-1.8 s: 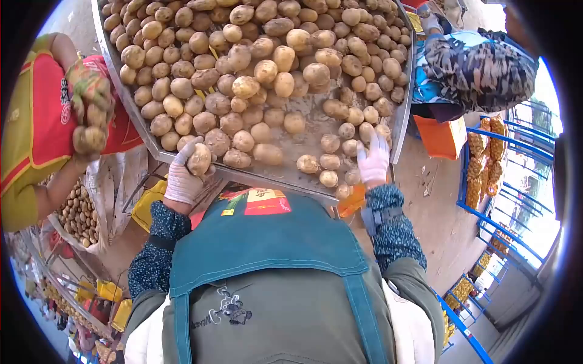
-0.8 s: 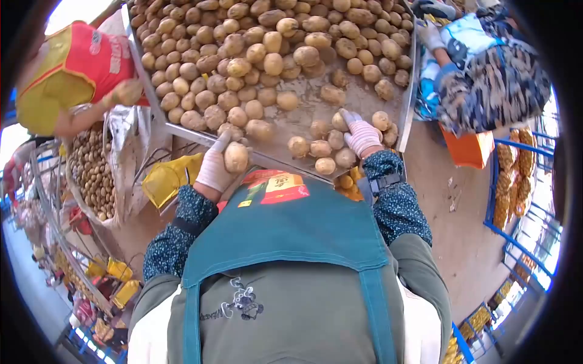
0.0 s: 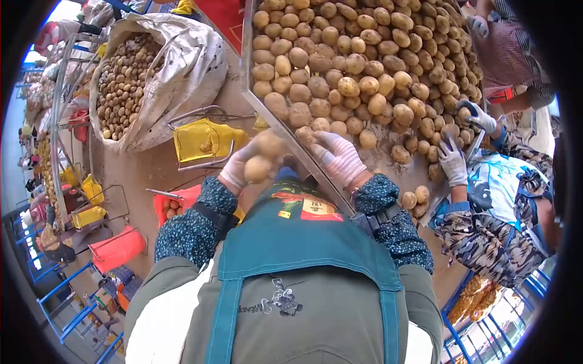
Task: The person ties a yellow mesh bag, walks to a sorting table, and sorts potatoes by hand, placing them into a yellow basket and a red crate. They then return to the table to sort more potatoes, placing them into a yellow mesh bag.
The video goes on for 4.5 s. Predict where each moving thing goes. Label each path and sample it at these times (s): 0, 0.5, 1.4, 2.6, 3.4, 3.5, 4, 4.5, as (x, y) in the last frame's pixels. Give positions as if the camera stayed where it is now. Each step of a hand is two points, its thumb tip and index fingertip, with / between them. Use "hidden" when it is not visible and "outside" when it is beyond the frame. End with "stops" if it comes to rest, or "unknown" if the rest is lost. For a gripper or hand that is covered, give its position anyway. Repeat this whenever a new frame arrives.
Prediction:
pair of golden potatoes: hidden hidden hidden (357, 121) (314, 125) (294, 131) (188, 144) hidden
left hand: (254, 141)/(275, 135) (204, 125)/(195, 119) (293, 122)/(297, 96) (365, 112)/(366, 108) (320, 96)/(336, 113) (296, 101)/(317, 116) (183, 133)/(191, 136) (274, 88)/(271, 69)
right hand: (312, 153)/(314, 134) (294, 131)/(297, 107) (372, 94)/(391, 78) (384, 154)/(397, 144) (333, 113)/(327, 106) (313, 125)/(317, 110) (360, 151)/(367, 137) (304, 114)/(302, 88)

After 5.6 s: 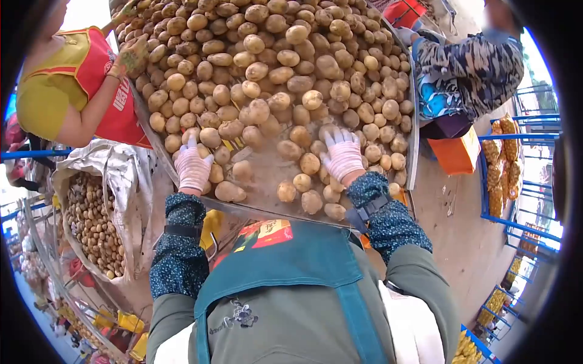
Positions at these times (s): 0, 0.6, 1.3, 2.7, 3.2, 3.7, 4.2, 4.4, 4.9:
dark brown potato: (192, 137) (193, 138) (219, 176) (239, 223) (269, 245) (280, 249) (278, 244) (275, 240) (266, 248)
left hand: (212, 159)/(194, 136) (210, 158)/(193, 133) (226, 182)/(219, 166) (238, 210)/(244, 210) (267, 233)/(271, 233) (276, 237)/(281, 237) (273, 232)/(277, 231) (271, 229)/(276, 228) (261, 237)/(265, 236)
right hand: (324, 153)/(328, 132) (332, 117)/(341, 101) (318, 156)/(322, 138) (342, 196)/(352, 178) (395, 200)/(401, 187) (388, 178)/(390, 167) (367, 198)/(366, 184) (362, 215)/(362, 196) (337, 183)/(321, 166)

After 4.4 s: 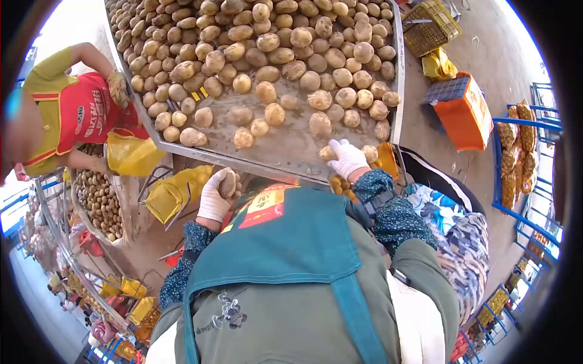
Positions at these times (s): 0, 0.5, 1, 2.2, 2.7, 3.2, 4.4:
dark brown potato: (228, 184) (215, 190) (184, 212) hidden hidden hidden hidden
rough blemished potato: hidden hidden (247, 131) (166, 222) (158, 257) (108, 262) hidden
pair of tan potatoes: hidden (285, 116) (264, 147) hidden (159, 236) (172, 228) hidden
metal bag-holder frame: (175, 202) (175, 202) (175, 202) (175, 202) (175, 202) (175, 202) (172, 179)
left hand: (222, 171)/(230, 171) (209, 178)/(215, 178) (170, 212)/(180, 205) (155, 229)/(161, 221) (152, 257)/(153, 253) (111, 279)/(112, 267) (151, 217)/(148, 220)
right hand: (332, 166)/(333, 145) (297, 127)/(282, 110) (249, 130)/(246, 140) (164, 225)/(171, 216) (148, 232)/(155, 233) (159, 224)/(166, 226) (162, 163)/(176, 178)

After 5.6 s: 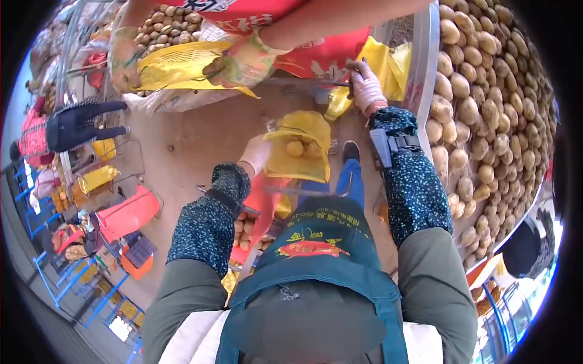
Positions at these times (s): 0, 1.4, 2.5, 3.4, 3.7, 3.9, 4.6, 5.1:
yellow mesh bag: (299, 146) (370, 182) (325, 277) (301, 262) (300, 249) (304, 246) (304, 253) (305, 255)
left hand: (274, 138)/(278, 137) (359, 171)/(359, 169) (333, 289)/(330, 288) (307, 279)/(308, 277) (324, 269)/(325, 265) (333, 268)/(333, 261) (313, 264)/(312, 260) (306, 280)/(306, 271)
right hand: (352, 72)/(346, 66) (354, 274)/(349, 267) (295, 285)/(293, 282) (273, 260)/(270, 257) (274, 260)/(272, 256) (279, 259)/(276, 255) (283, 258)/(281, 254) (273, 260)/(273, 258)

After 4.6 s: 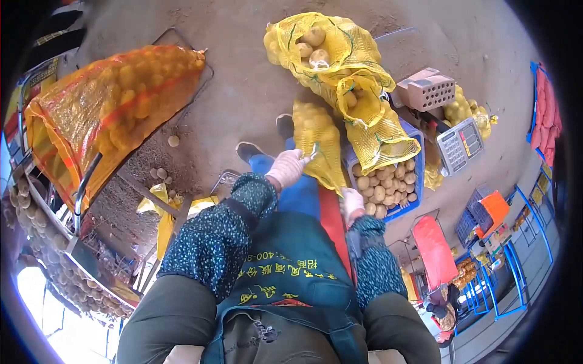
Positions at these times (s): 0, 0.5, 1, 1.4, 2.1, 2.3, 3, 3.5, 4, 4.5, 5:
yellow mesh bag: (319, 146) (325, 128) (331, 137) (331, 137) hidden hidden hidden hidden hidden hidden hidden
left hand: (307, 162)/(305, 159) (342, 153)/(333, 144) (255, 198)/(251, 181) (167, 277)/(165, 264) (94, 296)/(85, 294) (92, 287)/(86, 287) (92, 291)/(90, 287) (94, 305)/(90, 306) (70, 282)/(68, 279) (54, 269)/(53, 266) (44, 272)/(39, 268)
right hand: (341, 186)/(337, 189) (364, 170)/(362, 168) (374, 177)/(363, 170) (359, 188)/(362, 174) (38, 243)/(34, 233) unknown

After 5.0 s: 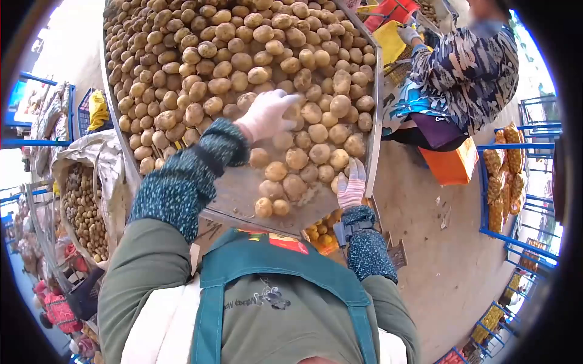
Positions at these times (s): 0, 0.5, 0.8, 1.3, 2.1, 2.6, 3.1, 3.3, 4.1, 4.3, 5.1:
pair of smooth yellow potatoes: (291, 114) (243, 163) (240, 162) (241, 175) (241, 161) (240, 153) (202, 202) (203, 208) (177, 234) (163, 249) hidden
large round potato: hidden hidden hidden hidden hidden (315, 141) (311, 161) (260, 179) (183, 230) (168, 239) hidden
left hand: (289, 122)/(296, 99) (232, 149)/(247, 146) (232, 154)/(241, 147) (238, 163)/(237, 154) (245, 136)/(246, 130) (236, 152)/(240, 137) (187, 183)/(206, 182) (185, 188)/(209, 186) (158, 221)/(179, 216) (143, 240)/(160, 229) (179, 220)/(178, 212)
right hand: (341, 175)/(351, 159) (311, 130)/(315, 110) (303, 125)/(310, 105) (302, 154)/(295, 148) (278, 204)/(276, 185) (309, 156)/(315, 142) (305, 159)/(309, 152) (268, 178)/(257, 167) (175, 224)/(175, 218) (171, 220)/(172, 220) (306, 250)/(305, 237)

